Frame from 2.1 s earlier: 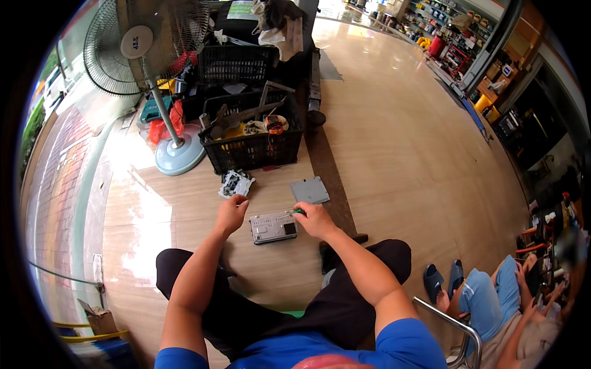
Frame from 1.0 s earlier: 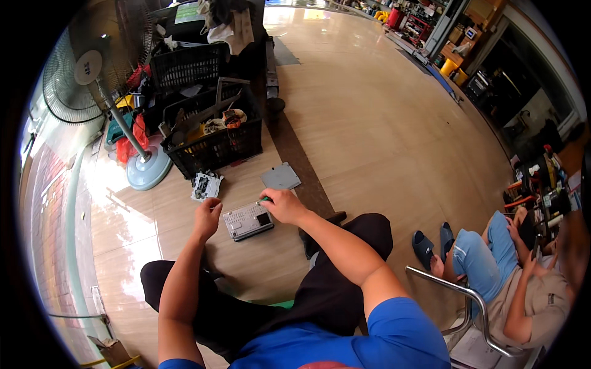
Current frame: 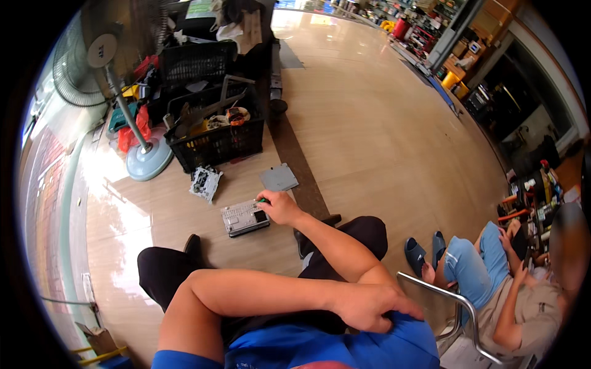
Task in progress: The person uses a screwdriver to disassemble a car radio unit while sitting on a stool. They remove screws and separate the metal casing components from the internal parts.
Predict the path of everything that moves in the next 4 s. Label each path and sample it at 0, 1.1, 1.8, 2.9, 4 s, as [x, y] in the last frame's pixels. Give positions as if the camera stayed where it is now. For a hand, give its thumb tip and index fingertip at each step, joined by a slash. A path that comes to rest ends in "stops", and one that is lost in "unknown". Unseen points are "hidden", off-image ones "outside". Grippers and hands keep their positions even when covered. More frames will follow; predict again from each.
small green-handled screwdriver: [262, 200] [259, 198] [257, 212] [230, 223] hidden
left hand: [384, 331]/[418, 318] [375, 339]/[416, 321] [204, 207]/[204, 204] [228, 231]/[231, 227] [227, 227]/[226, 230]
right hand: [259, 204]/[260, 200] [255, 203]/[256, 198] [258, 211]/[259, 206] [231, 222]/[232, 219] [227, 227]/[228, 227]

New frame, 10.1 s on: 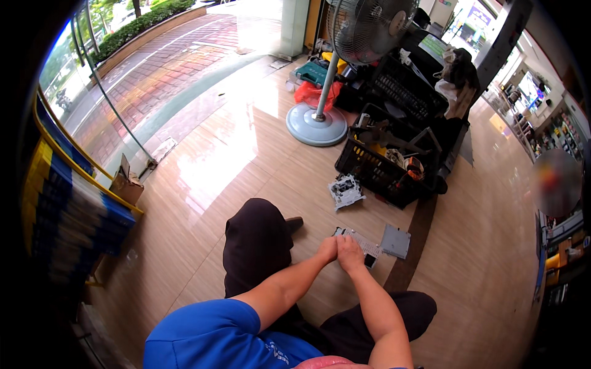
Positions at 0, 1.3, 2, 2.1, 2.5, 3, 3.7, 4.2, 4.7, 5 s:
small green-handled screwdriver: hidden hidden hidden hidden hidden [376, 249] [378, 247] [361, 253] [378, 256] [382, 263]
left hand: [340, 243]/[338, 243] [332, 237]/[332, 233] [335, 242]/[333, 241] [333, 243]/[330, 243] [333, 238]/[329, 236] [352, 230]/[350, 231] [373, 244]/[374, 248] [362, 251]/[361, 254] [387, 196]/[386, 189] [376, 227]/[381, 214]
right hand: [341, 243]/[340, 239] [332, 239]/[334, 236] [341, 240]/[342, 239] [341, 241]/[342, 241] [356, 251]/[356, 249] [376, 256]/[377, 256] [378, 250]/[378, 248] [365, 258]/[364, 257] [381, 262]/[380, 261] [383, 268]/[384, 266]

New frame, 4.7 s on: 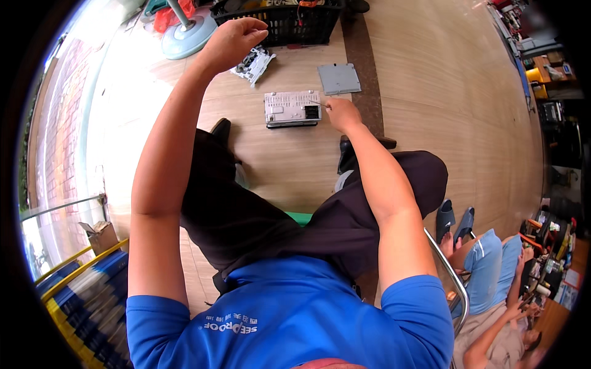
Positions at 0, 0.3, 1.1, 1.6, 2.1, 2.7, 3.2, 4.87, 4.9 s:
small green-handled screwdriver: [321, 104] [334, 109] [342, 94] [348, 89] [367, 74] [320, 99] [307, 109] stops
left hand: [265, 36]/[263, 31] [279, 75]/[280, 59] [248, 86]/[256, 67] [248, 88]/[255, 69] [268, 94]/[269, 79] [272, 98]/[272, 81] [270, 93]/[270, 76] [274, 92]/[275, 75] unknown
right hand: [328, 108]/[329, 108] [338, 114]/[339, 111] [341, 99]/[344, 98] [347, 94]/[350, 91] [372, 81]/[373, 75] [321, 102]/[321, 96] [311, 110]/[310, 106] stops

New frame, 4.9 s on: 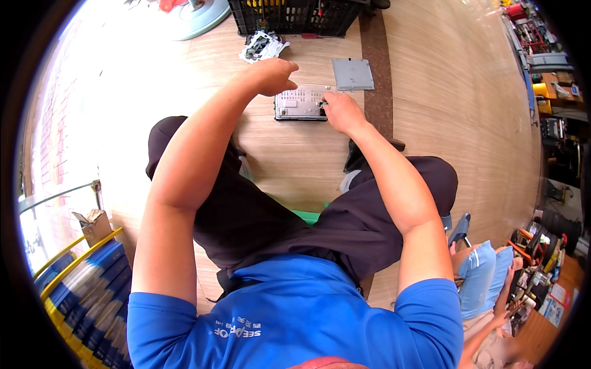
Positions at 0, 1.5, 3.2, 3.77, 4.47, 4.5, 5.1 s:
right hand: [325, 107]/[326, 102] [326, 112]/[323, 112] [311, 119]/[316, 116] [315, 114]/[317, 110] [310, 113]/[314, 105] stops

